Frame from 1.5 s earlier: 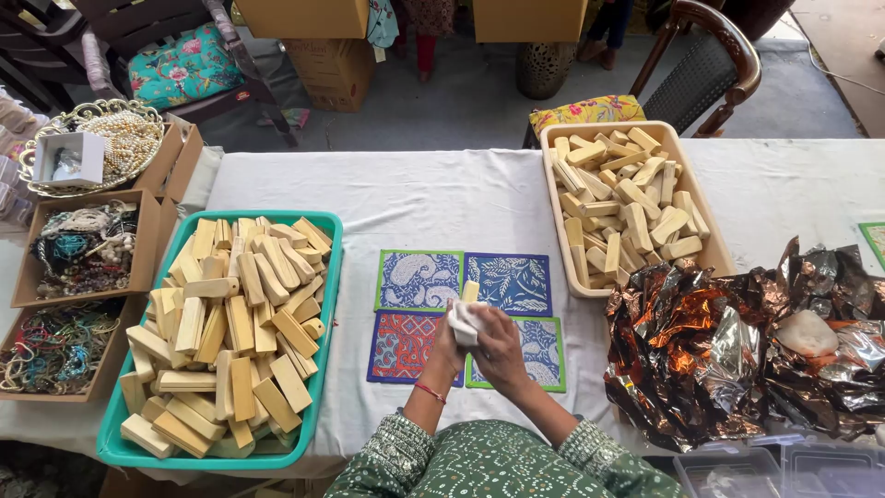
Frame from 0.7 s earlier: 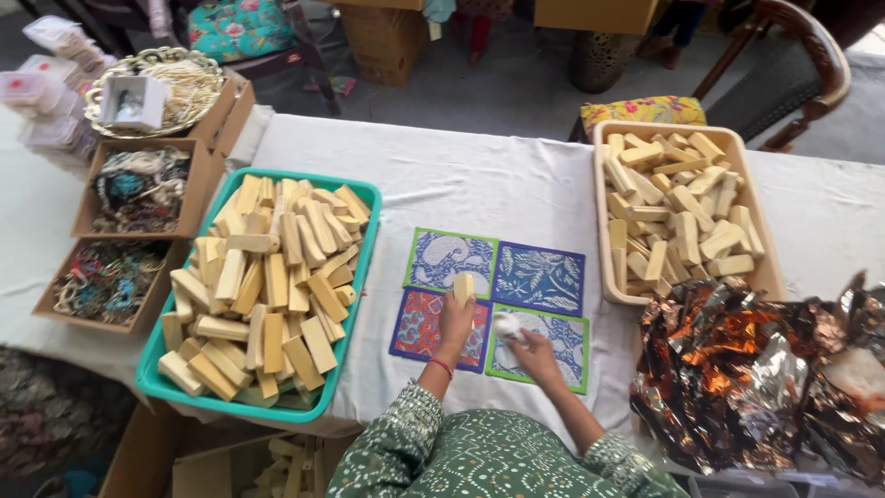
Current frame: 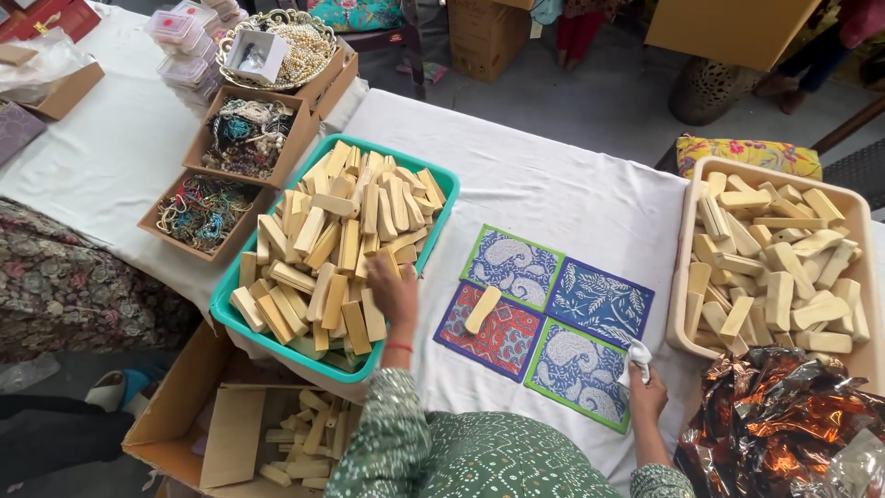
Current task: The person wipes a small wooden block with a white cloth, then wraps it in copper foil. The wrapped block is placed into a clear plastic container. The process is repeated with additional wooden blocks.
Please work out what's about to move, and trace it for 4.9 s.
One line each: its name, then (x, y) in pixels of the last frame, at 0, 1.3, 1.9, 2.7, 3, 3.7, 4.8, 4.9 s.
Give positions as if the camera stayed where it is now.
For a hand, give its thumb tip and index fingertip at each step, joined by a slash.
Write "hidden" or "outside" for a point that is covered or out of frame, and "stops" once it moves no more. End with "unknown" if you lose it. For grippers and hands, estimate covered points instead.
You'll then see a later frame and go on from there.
white cloth: (639, 358) (584, 278) (590, 313) (589, 296) (612, 272) (604, 275) (593, 291) (574, 313)
grooved wooden block: hidden hidden (562, 286) (567, 318) (574, 306) (579, 311) (569, 316) (573, 282)
left hand: (408, 263)/(384, 256) (569, 280)/(592, 273) (554, 278)/(561, 264) (572, 300)/(578, 280) (565, 288)/(581, 280) (568, 286)/(593, 290) (566, 282)/(583, 284) (555, 276)/(578, 288)
right hand: (632, 362)/(638, 362) (576, 295)/(593, 269) (586, 338)/(592, 314) (583, 318)/(598, 291) (606, 291)/(611, 272) (604, 291)/(603, 276) (585, 311)/(595, 286) (562, 341)/(573, 310)

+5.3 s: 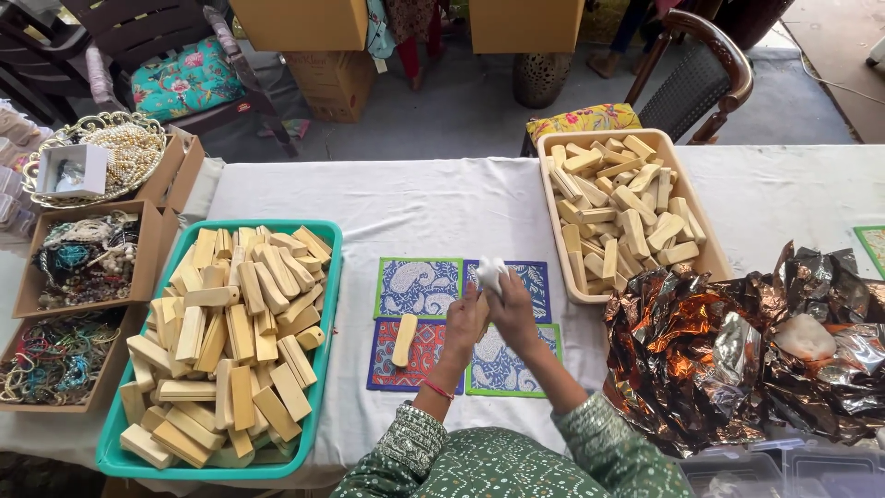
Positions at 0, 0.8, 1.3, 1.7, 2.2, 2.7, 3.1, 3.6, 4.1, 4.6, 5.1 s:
white cloth: (491, 274) (492, 309) (534, 260) (486, 304) (512, 255) (478, 306) (531, 257) (531, 302) (508, 288) (516, 286) (502, 287)
grooved wooden block: (483, 315) (468, 290) (508, 290) (494, 273) (496, 295) (489, 271) (495, 280) (481, 290) (492, 298) (492, 296) (490, 313)
left hand: (470, 287)/(485, 311) (451, 278)/(448, 264) (495, 299)/(505, 286) (472, 289)/(486, 283) (485, 287)/(498, 302) (467, 286)/(485, 284) (497, 295)/(493, 290) (465, 280)/(476, 273) (501, 304)/(498, 294) (494, 290)/(504, 286) (476, 284)/(502, 287)
right hand: (487, 288)/(490, 277) (475, 323)/(481, 310) (522, 275)/(527, 261) (487, 325)/(483, 302) (508, 257)/(507, 255) (480, 329)/(472, 305) (521, 257)/(516, 258) (519, 302)/(519, 290) (502, 298)/(502, 277) (505, 293)/(507, 277) (498, 300)/(503, 272)

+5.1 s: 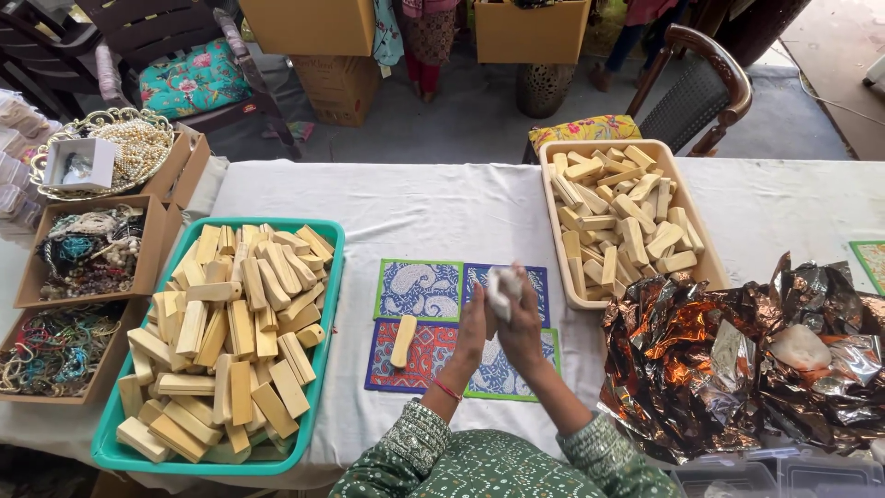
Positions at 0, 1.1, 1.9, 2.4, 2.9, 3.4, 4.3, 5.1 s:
white cloth: (502, 289) (513, 284) (490, 294) (486, 310) (499, 281) (483, 328) (482, 283) (500, 303)
grooved wooden block: (489, 315) (492, 304) (483, 325) (481, 299) (486, 321) (466, 292) (487, 329) (479, 304)
left hand: (477, 287)/(502, 290) (493, 301)/(501, 286) (467, 296)/(496, 301) (468, 291)/(483, 291) (479, 293)/(495, 310) (457, 278)/(466, 284) (476, 305)/(492, 315) (459, 288)/(464, 296)
right hand: (498, 303)/(504, 274) (509, 297)/(513, 274) (479, 307)/(488, 287) (484, 324)/(481, 300) (493, 279)/(490, 278) (479, 331)/(481, 313) (478, 285)/(476, 275) (485, 308)/(487, 295)

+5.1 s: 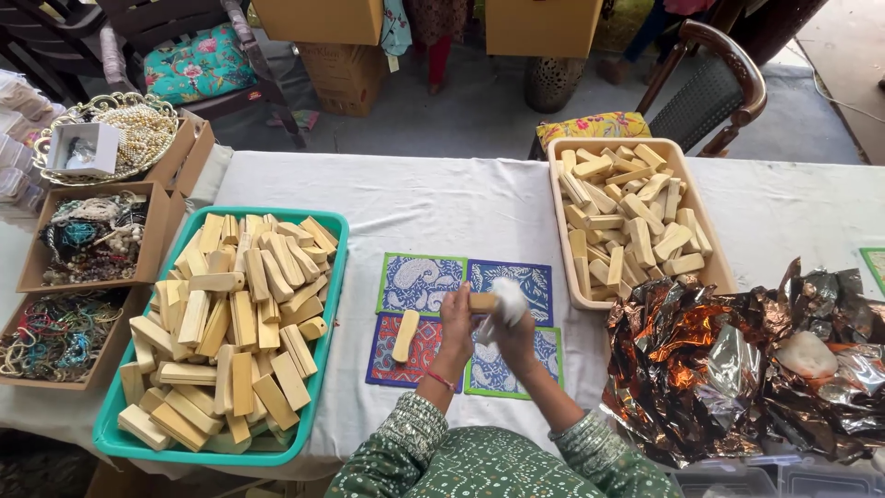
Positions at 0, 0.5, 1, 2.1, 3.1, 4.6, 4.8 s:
white cloth: (505, 302) (484, 312) (505, 267) (526, 357) (584, 362) stops
grooved wooden block: (483, 302) (480, 279) (481, 304) (429, 329) (424, 344) stops
copper foil sheet: hidden hidden hidden hidden (749, 370) (536, 330) (529, 333)
left hand: (463, 284)/(468, 293) (457, 287)/(488, 289) (498, 315)/(491, 309) (425, 337)/(420, 335) (490, 347)/(483, 334) (510, 332)/(503, 313) (515, 341)/(506, 317)
right hand: (489, 305)/(492, 293) (485, 327)/(481, 306) (499, 272)/(500, 268) (518, 354)/(520, 356) (648, 379)/(675, 367) (580, 334)/(574, 323) (552, 348)/(552, 337)

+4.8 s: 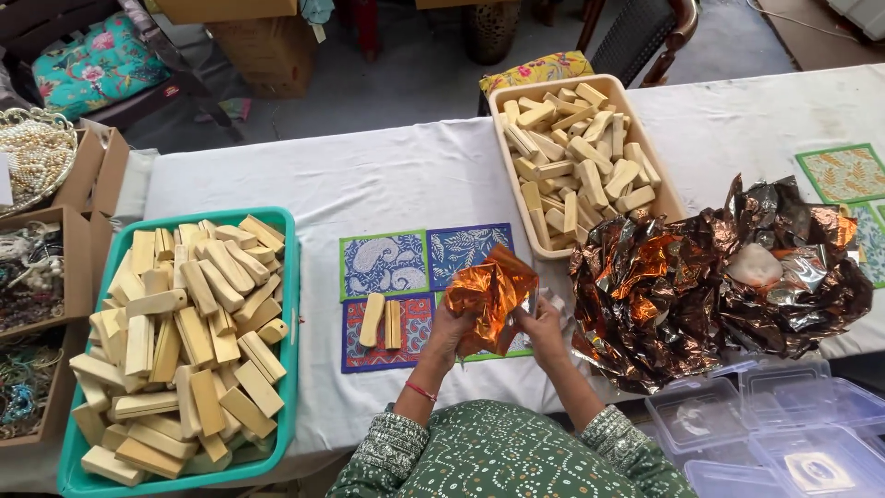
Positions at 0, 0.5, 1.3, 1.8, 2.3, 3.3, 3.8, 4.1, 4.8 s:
copper foil sheet: (489, 297) (494, 335) (461, 313) (454, 316) (455, 316) (469, 295) (478, 242) (449, 282) (446, 309)
left hand: (478, 307)/(468, 284) (489, 327)/(497, 317) (448, 311)/(451, 308) (441, 315)/(444, 312) (442, 317)/(446, 314) (442, 312)/(440, 300) (420, 312)/(424, 309) (400, 303)/(428, 304) (439, 339)/(418, 320)
right hand: (517, 307)/(516, 296) (495, 343)/(497, 310) (713, 333)/(725, 325) (682, 287)/(678, 293) (661, 289)/(667, 300) (494, 293)/(499, 283) (505, 259)/(508, 261) (474, 322)/(465, 322) (463, 363)/(454, 327)

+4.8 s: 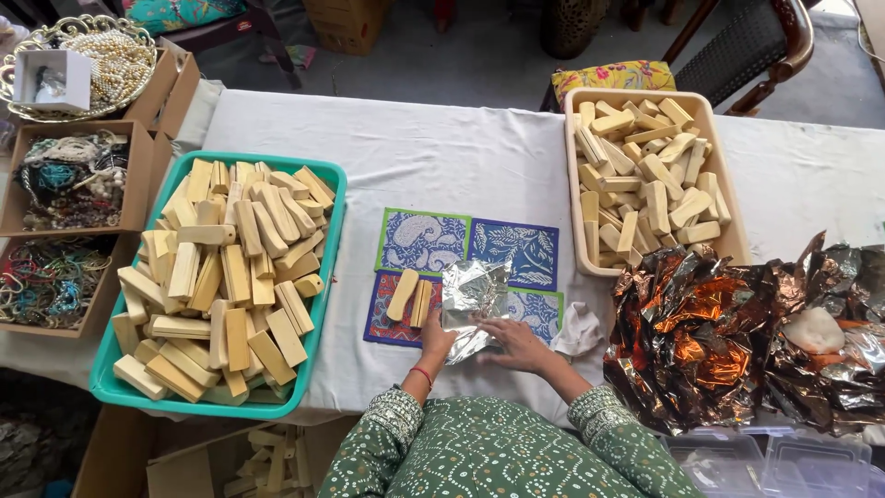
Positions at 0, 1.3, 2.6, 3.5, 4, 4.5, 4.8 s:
pale wooden block: (402, 295) (402, 295) (402, 295) (471, 280) (477, 281) stops
left hand: (457, 330)/(440, 308) (466, 311)/(463, 282) (489, 332)/(487, 297) (481, 323)/(490, 304) (479, 325)/(491, 304) (488, 342)/(505, 317) (502, 368)/(510, 339)
right hand: (480, 361)/(478, 324) (483, 329)/(483, 307) (469, 311)/(468, 301) (481, 292)/(474, 273) (482, 289)/(480, 273) (495, 269)/(496, 257) (498, 276)/(498, 265)

